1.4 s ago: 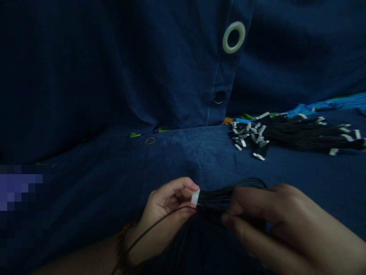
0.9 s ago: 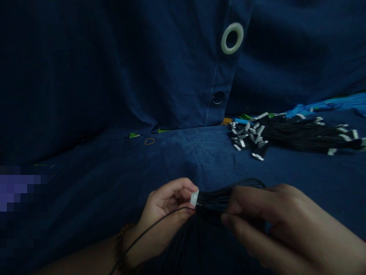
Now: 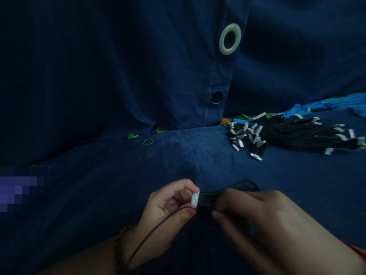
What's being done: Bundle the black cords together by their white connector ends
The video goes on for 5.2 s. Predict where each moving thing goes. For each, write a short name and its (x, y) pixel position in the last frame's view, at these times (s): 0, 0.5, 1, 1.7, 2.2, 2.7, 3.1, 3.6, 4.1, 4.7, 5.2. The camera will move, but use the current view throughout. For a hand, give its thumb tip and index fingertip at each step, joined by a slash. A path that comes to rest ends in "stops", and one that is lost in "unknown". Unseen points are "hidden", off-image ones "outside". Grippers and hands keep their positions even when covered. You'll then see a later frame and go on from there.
black cord bundle with white connector: (207, 200) (199, 182) (199, 185) (197, 188) (202, 194) (204, 198) (205, 197) (206, 199) (207, 201) (209, 202) (197, 181)
left hand: (198, 208)/(198, 193) (188, 181)/(187, 170) (191, 183)/(188, 171) (186, 185)/(184, 170) (191, 196)/(185, 181) (190, 204)/(188, 187) (189, 202)/(188, 188) (194, 204)/(193, 190) (197, 207)/(194, 192) (200, 210)/(200, 195) (186, 183)/(183, 168)
right hand: (223, 215)/(226, 230) (223, 183)/(220, 178) (216, 227)/(211, 235) (310, 118)/(283, 117) (233, 231)/(234, 249) (231, 231)/(232, 247) (235, 232)/(231, 245) (230, 223)/(227, 233) (237, 224)/(218, 229) (234, 234)/(219, 241) (241, 187)/(234, 179)

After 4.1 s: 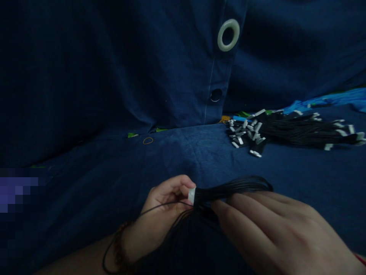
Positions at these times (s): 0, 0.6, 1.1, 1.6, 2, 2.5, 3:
black cord bundle with white connector: (206, 196) (208, 198) (196, 177) (190, 173) (186, 171) (204, 196) (205, 202)
left hand: (196, 203)/(193, 188) (199, 206)/(200, 191) (185, 180)/(183, 165) (179, 174)/(175, 161) (178, 173)/(174, 160) (191, 202)/(190, 187) (193, 209)/(194, 196)
right hand: (235, 218)/(218, 223) (232, 228)/(219, 235) (240, 183)/(233, 175) (228, 228)/(210, 226) (294, 115)/(278, 123) (220, 213)/(221, 225) (225, 217)/(224, 230)

